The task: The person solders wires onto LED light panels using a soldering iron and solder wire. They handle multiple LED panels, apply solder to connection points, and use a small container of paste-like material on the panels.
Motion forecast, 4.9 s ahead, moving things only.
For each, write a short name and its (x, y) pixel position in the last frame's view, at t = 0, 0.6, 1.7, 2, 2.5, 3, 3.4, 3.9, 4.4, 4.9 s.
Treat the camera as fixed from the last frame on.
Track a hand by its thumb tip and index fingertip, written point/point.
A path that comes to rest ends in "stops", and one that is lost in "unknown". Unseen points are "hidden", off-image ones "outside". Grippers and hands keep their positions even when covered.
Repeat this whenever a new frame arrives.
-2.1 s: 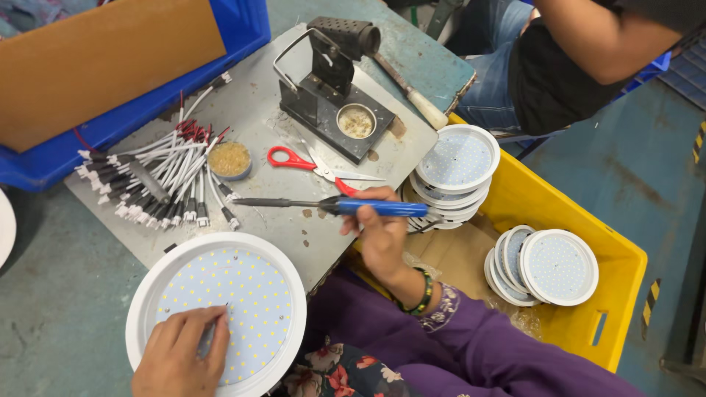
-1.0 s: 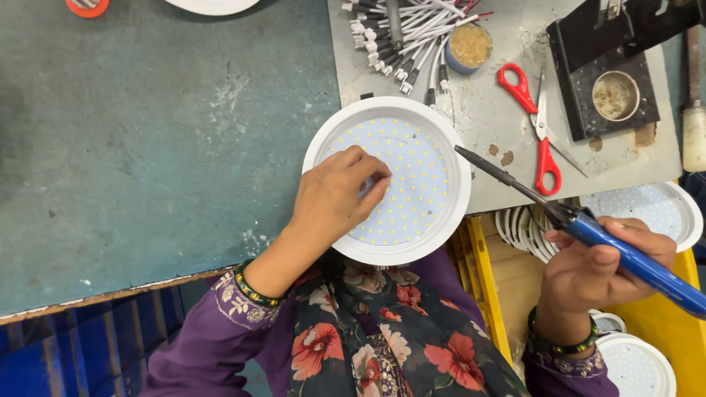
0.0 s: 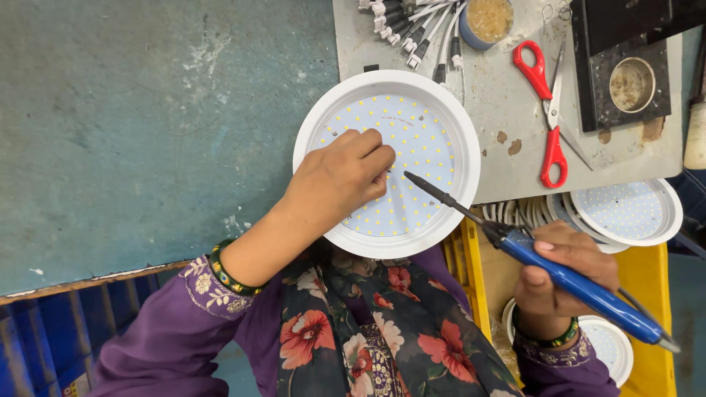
blue soldering iron: (527, 250) (506, 243) (497, 243) (493, 243) (491, 245) (481, 243) (505, 240) (490, 238) (477, 234) (644, 240)
left hand: (382, 172)/(383, 162) (381, 178)/(383, 165) (379, 183)/(383, 165) (379, 182)/(383, 166) (380, 181)/(383, 168) (376, 186)/(378, 169) (377, 184)/(376, 170) (378, 188)/(378, 170) (377, 180)/(374, 167) (378, 172)/(378, 161)
right hand: (534, 266)/(557, 245) (508, 254)/(530, 237) (494, 254)/(523, 239) (488, 256)/(516, 239) (486, 258)/(516, 243) (477, 251)/(503, 239) (509, 245)/(534, 234) (493, 242)/(518, 228) (470, 242)/(498, 229) (688, 266)/(701, 245)

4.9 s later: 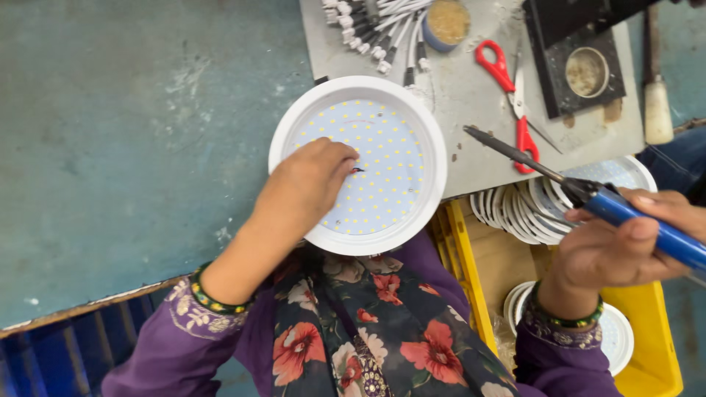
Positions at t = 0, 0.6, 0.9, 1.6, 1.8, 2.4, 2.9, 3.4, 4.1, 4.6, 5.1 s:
blue soldering iron: (607, 205) (559, 224) (482, 232) (446, 225) (439, 225) (440, 225) (436, 224) (423, 228) (443, 229) outside outside
round white LED panel: (357, 165) (362, 162) (358, 161) (358, 165) (357, 163) (356, 164) (356, 163) (354, 162) (352, 162) (385, 175) (404, 179)
left hand: (355, 168)/(354, 158) (358, 167)/(353, 162) (355, 171)/(349, 163) (357, 171)/(348, 165) (355, 172)/(348, 165) (355, 178)/(347, 168) (353, 174)/(346, 166) (350, 173)/(346, 165) (349, 175)/(343, 166) (372, 195)/(377, 165) (317, 218)/(300, 179)
right hand: (646, 223)/(658, 203) (585, 224)/(594, 205) (497, 232)/(514, 207) (477, 228)/(497, 209) (473, 227)/(494, 210) (473, 231)/(498, 214) (471, 228)/(493, 212) (456, 233)/(476, 220) (478, 232)/(504, 215) outside outside

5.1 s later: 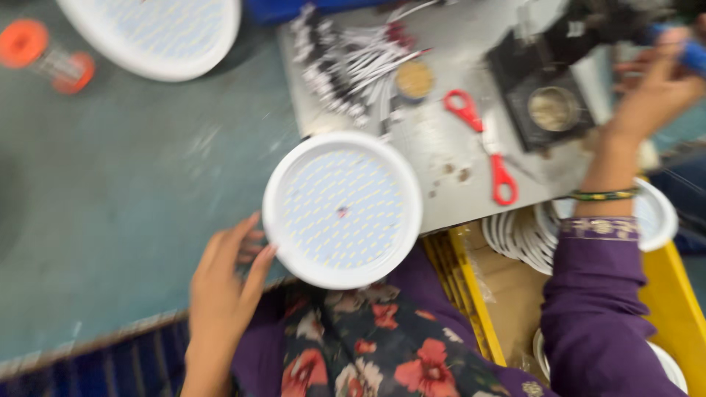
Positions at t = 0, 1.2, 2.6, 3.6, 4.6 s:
blue soldering iron: (665, 40) hidden (620, 76) stops
round white LED panel: (342, 211) outside outside outside hidden
round white LED panel: (157, 22) (157, 22) outside (141, 235) (141, 235)
orange spool of solder wire: (47, 57) (47, 57) (47, 57) (18, 21) (301, 240)
left hand: (270, 251)/(253, 220) outside outside (10, 43)/outside (305, 265)/(290, 222)
right hand: (660, 25)/(679, 20) (390, 209)/(406, 189) (399, 216)/(409, 201) (421, 206)/(430, 199) (460, 207)/(465, 198)

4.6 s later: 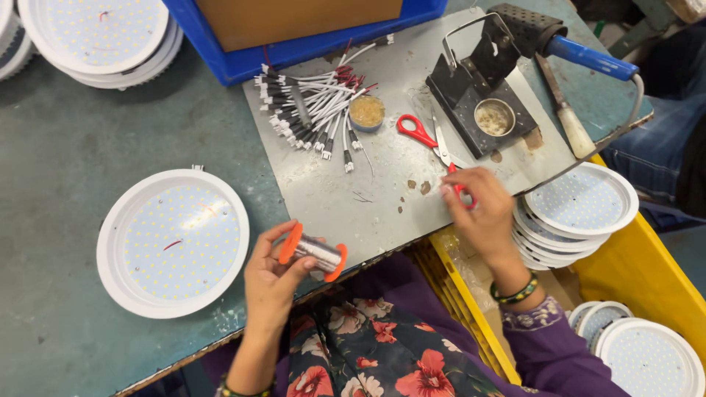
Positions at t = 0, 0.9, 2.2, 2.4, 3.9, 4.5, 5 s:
orange spool of solder wire: (313, 251) (328, 238) (414, 185) (416, 197) (364, 200) (363, 201) (392, 219)
short grey metal rod: (300, 106) (300, 106) (301, 79) (319, 81) hidden hidden hidden
left hand: (314, 258)/(297, 223) (331, 245)/(308, 215) (306, 90)/(290, 82) (327, 95)/(318, 80) (343, 174)/(350, 167) (371, 234)/(355, 167) (389, 249)/(397, 181)
right hand: (446, 187)/(449, 178) (404, 223)/(405, 209) (419, 199)/(399, 182) (411, 218)/(407, 188) (372, 189)/(338, 199) (380, 192)/(348, 198) (415, 198)/(381, 196)

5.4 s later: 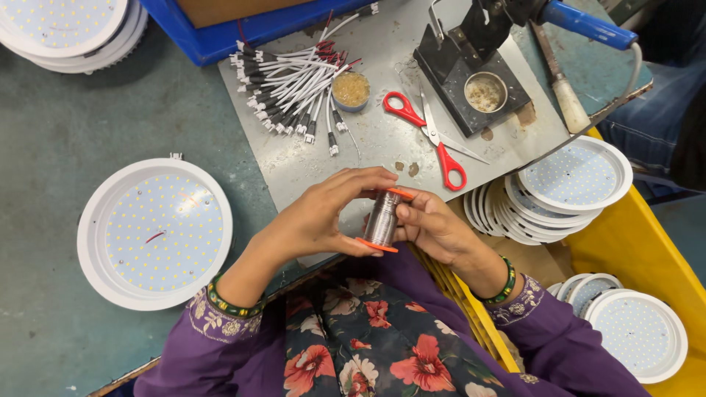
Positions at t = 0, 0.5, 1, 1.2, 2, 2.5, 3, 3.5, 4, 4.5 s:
orange spool of solder wire: (384, 218) (499, 69) (484, 27) (478, 33) (489, 30) (487, 30) (472, 23) (481, 34) (482, 50) (479, 39)
left hand: (373, 250)/(390, 180) (413, 129)/(412, 69) (356, 188)/(359, 168) (359, 192)/(361, 171) (440, 29)/(439, 45) (463, 34)/(455, 27) (462, 30)/(452, 22) (457, 23)/(454, 21) (462, 30)/(457, 23) (456, 35)/(465, 25)
right hand: (393, 200)/(365, 185) (517, 66)/(490, 65) (499, 26)/(481, 30) (494, 26)/(475, 33) (504, 19)/(486, 27) (501, 18)/(486, 20) (484, 11)/(472, 19) (492, 21)/(475, 30) (495, 40)/(476, 50) (512, 169)/(510, 147)

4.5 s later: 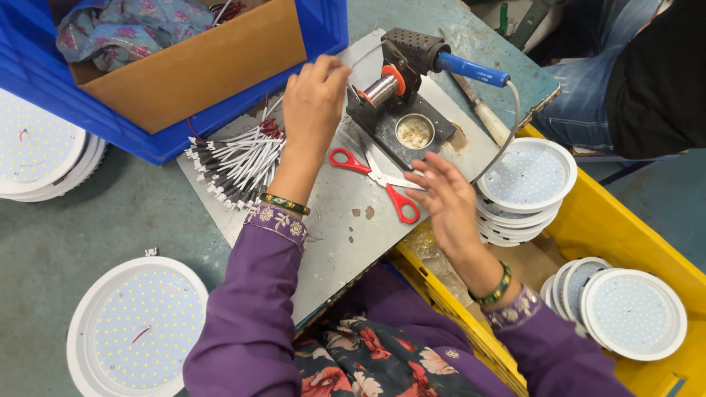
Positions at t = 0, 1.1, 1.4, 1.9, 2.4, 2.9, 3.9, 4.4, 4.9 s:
round white LED panel: (141, 331) (141, 331) (141, 331) (143, 324) (247, 265) (245, 256) (265, 238) (271, 248) (260, 251)
left hand: (345, 80)/(349, 71) (287, 302)/(278, 296) (220, 343)/(215, 345) (103, 370)/(116, 359) (190, 264)/(200, 251) (214, 274)/(202, 263) (261, 248)/(263, 239) (274, 256)/(279, 248) (269, 246)/(272, 245)
right hand: (432, 175)/(427, 157) (458, 145)/(454, 131) (484, 95)/(492, 82) (437, 132)/(433, 134) (336, 202)/(330, 196) (322, 244)/(322, 230) (334, 258)/(322, 261) (335, 212)/(319, 218) (306, 279)/(297, 272)

